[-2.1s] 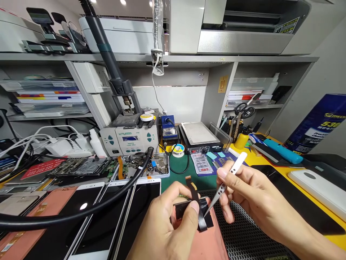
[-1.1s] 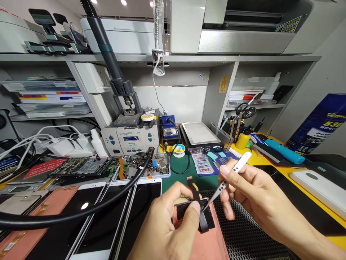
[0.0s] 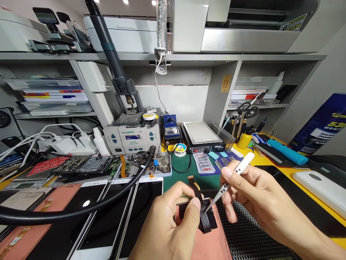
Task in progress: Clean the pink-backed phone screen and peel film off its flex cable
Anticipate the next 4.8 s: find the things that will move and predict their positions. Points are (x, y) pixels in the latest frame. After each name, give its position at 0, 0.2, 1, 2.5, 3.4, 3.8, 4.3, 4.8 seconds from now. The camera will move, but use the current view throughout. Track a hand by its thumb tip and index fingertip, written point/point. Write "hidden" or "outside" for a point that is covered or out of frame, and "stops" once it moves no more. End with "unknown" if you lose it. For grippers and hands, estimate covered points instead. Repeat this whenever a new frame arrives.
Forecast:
right hand: (223, 170)/(228, 186) (222, 173)/(227, 190) (222, 175)/(225, 191) (222, 176)/(225, 191) (220, 178)/(225, 195) (219, 177)/(223, 194) (220, 177)/(223, 195) (220, 175)/(225, 193)

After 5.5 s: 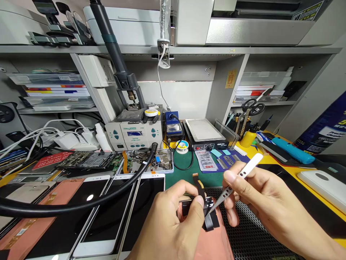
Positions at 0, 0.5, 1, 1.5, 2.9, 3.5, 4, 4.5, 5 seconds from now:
perforated metal tweezers: (234, 185) (233, 186) (233, 185) (234, 184) (268, 204) stops
pink-backed phone screen with flex cable: (210, 241) (209, 241) (209, 240) (210, 241) (205, 233) stops
left hand: (205, 195)/(204, 211) (205, 193)/(205, 209) (206, 194)/(204, 211) (206, 193)/(205, 210) (202, 191)/(201, 203) (199, 192)/(200, 206) (201, 191)/(201, 205) stops
right hand: (225, 174)/(228, 191) (224, 174)/(227, 193) (224, 175)/(227, 193) (224, 174)/(228, 193) (214, 202)/(226, 214) (217, 205)/(226, 217) (216, 207)/(228, 221) (214, 206)/(223, 207) (216, 207)/(227, 220)

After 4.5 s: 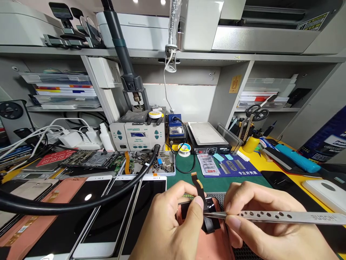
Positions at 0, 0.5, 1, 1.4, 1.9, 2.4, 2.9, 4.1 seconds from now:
right hand: (219, 212)/(228, 213) (221, 213)/(233, 227) (218, 211)/(228, 223) (219, 215)/(231, 228) (222, 213)/(231, 229) (221, 219)/(234, 231) (223, 217)/(235, 230) (218, 215)/(229, 225)

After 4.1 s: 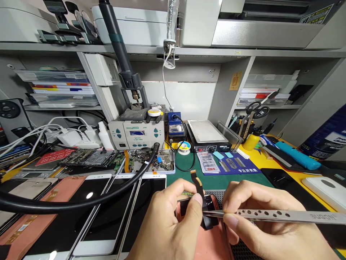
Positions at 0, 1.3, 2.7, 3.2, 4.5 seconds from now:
perforated metal tweezers: (275, 215) (275, 216) (274, 217) (279, 208) (278, 214)
right hand: (218, 213)/(229, 223) (221, 214)/(231, 226) (222, 214)/(231, 228) (229, 202)/(240, 214) (223, 218)/(237, 224)

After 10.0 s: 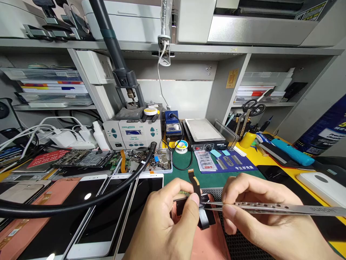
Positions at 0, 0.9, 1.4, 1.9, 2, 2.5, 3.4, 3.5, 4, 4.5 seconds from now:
perforated metal tweezers: (273, 208) (273, 209) (273, 209) (272, 209) (273, 209) (272, 213) (268, 216) stops
right hand: (219, 208)/(229, 216) (221, 209)/(230, 216) (220, 207)/(230, 216) (220, 206)/(228, 213) (220, 206)/(227, 213) (218, 209)/(226, 217) (217, 208)/(226, 221) (218, 207)/(225, 221) (219, 210)/(225, 223) (220, 212)/(227, 227)

